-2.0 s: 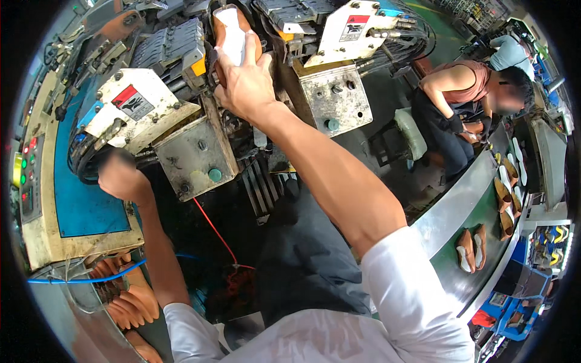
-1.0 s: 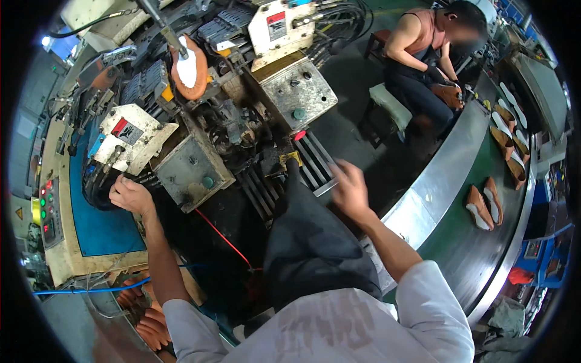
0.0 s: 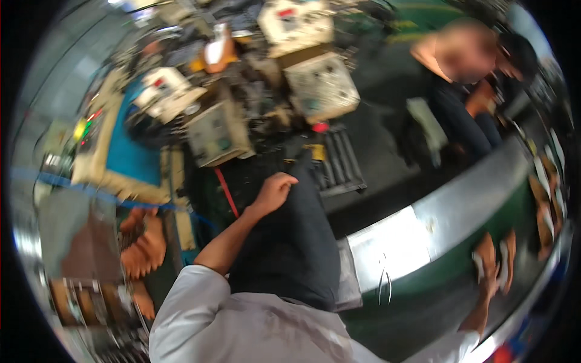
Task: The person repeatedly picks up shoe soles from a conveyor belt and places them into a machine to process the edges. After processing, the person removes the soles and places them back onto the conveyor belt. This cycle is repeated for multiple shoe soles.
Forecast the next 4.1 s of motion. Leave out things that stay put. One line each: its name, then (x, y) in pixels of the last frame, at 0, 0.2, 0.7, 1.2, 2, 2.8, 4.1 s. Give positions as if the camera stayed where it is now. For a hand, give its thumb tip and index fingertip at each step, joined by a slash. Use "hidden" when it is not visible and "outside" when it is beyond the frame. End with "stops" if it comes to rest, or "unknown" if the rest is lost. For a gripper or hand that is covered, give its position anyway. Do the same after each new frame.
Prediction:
brown shoe with white insole: (217, 50) (217, 50) (217, 50) (217, 50) (217, 50) (217, 50) (235, 89)
brown shoe with white insole: (485, 259) (484, 256) (445, 299) (380, 245) (303, 226) (306, 209) (297, 146)
left hand: (292, 183)/(298, 180) (270, 196)/(276, 194) (313, 183)/(318, 182) (350, 198)/(370, 179) (289, 178)/(295, 172) (304, 168)/(307, 165) (232, 86)/(236, 83)
right hand: (486, 282)/(497, 267) (482, 269)/(497, 254) (445, 297)/(469, 285) (366, 265)/(406, 241) (294, 238)/(320, 216) (299, 248)/(302, 215) (303, 197)/(290, 161)

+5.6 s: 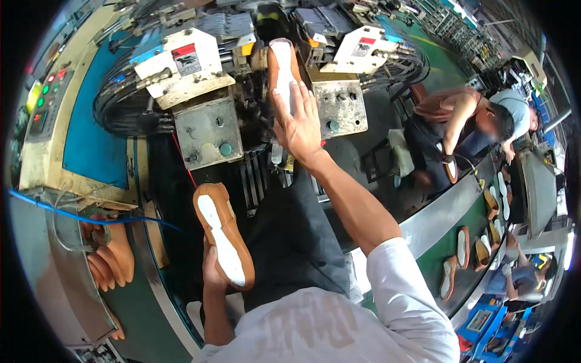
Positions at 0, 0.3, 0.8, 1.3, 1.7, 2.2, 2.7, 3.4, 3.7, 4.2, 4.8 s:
brown shoe with white insole: (223, 236) (240, 214) (259, 190) (210, 234) (159, 295) (144, 321) (119, 319) stops
brown shoe with white insole: (285, 80) (276, 58) (271, 36) (276, 33) (280, 45) stops
left hand: (211, 246)/(212, 224) (225, 235)/(227, 215) (247, 214)/(246, 198) (215, 242)/(208, 223) (164, 293)/(151, 289) (165, 327)/(149, 314) (136, 321)/(124, 307) (145, 315)/(136, 314) (153, 317)/(149, 313) (146, 252)/(147, 250) (232, 55)/(232, 66)
right hand: (279, 122)/(275, 91) (269, 86)/(265, 60) (265, 60)/(261, 36) (274, 85)/(267, 59) (304, 185)/(301, 175) (316, 188)/(317, 175) (347, 191)/(346, 187) (334, 193)/(333, 184) (313, 197)/(312, 183) (302, 200)/(305, 187) (305, 200)/(310, 188)

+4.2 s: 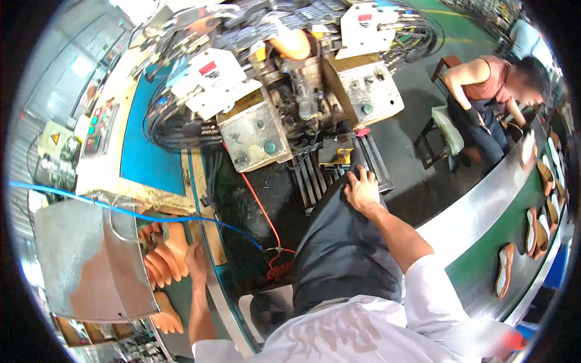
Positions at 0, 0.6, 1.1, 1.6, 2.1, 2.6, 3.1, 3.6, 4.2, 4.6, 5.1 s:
brown shoe with white insole: (290, 40) (290, 40) (297, 75) (280, 113) (202, 304) (184, 312) (177, 309) hidden hidden hidden hidden
brown shoe with white insole: (504, 270) (504, 270) (504, 270) (504, 270) (504, 270) (504, 270) (504, 270) (504, 270) (504, 270) (500, 270) (476, 291)
left hand: (201, 248)/(202, 247) (251, 63)/(255, 72) (281, 58)/(288, 67) (270, 114)/(277, 105) (207, 297)/(190, 291) (204, 320)/(192, 308) (195, 313)/(185, 304) (196, 290)/(193, 289) (405, 239)/(412, 239) (368, 213)/(375, 213) (408, 222)/(413, 222)
right hand: (349, 187)/(351, 173) (352, 186)/(356, 174) (347, 187)/(352, 175) (352, 183)/(357, 171) (364, 176)/(363, 163) (369, 179)/(366, 164) (378, 181)/(376, 169) (353, 203)/(352, 187) (458, 285)/(468, 277) (486, 288)/(503, 278) (464, 293)/(476, 296)

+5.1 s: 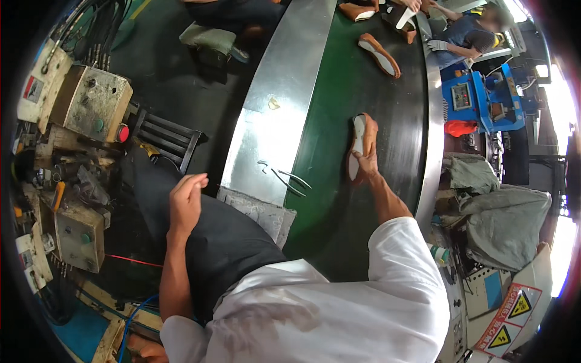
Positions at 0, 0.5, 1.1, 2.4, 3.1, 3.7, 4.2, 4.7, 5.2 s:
brown shoe with white insole: (361, 148) (200, 192) (169, 230) (146, 223) (34, 177) (40, 186) (26, 176) hidden hidden
left hand: (198, 182)/(205, 175) (162, 152)/(157, 129) (125, 210)/(123, 194) (114, 208)/(117, 198) (52, 287)/(46, 286) (51, 286)/(46, 285) (52, 293)/(49, 290) stops
right hand: (355, 153)/(373, 143) (219, 204)/(226, 159) (180, 246)/(175, 205) (187, 251)/(156, 242) (57, 196)/(38, 184) (66, 211)/(42, 201) (41, 201)/(24, 188) unknown

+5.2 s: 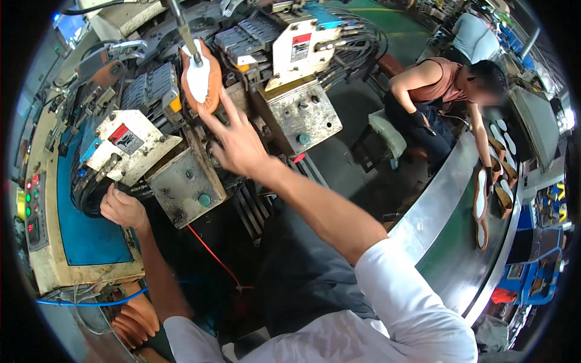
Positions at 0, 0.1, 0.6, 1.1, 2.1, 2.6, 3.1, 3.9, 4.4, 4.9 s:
brown shoe with white insole: (201, 77) (201, 77) (201, 77) (201, 77) (201, 77) (201, 77) (201, 77) (224, 115) (218, 150) (190, 331)
left hand: (115, 187)/(112, 181) (117, 182)/(114, 176) (111, 174)/(111, 172) (113, 177)/(112, 178) (110, 182)/(110, 181) (110, 182)/(110, 181) (111, 181)/(112, 181) (202, 111)/(213, 113) (205, 155)/(206, 129) (196, 326)/(182, 317)
right hand: (219, 145)/(210, 111) (254, 183)/(248, 157) (291, 220)/(292, 205) (289, 218)/(292, 203) (290, 216)/(293, 204) (290, 216)/(293, 203) (291, 215)/(294, 203) (297, 214)/(300, 202) (301, 211)/(304, 198) (302, 204)/(303, 190)

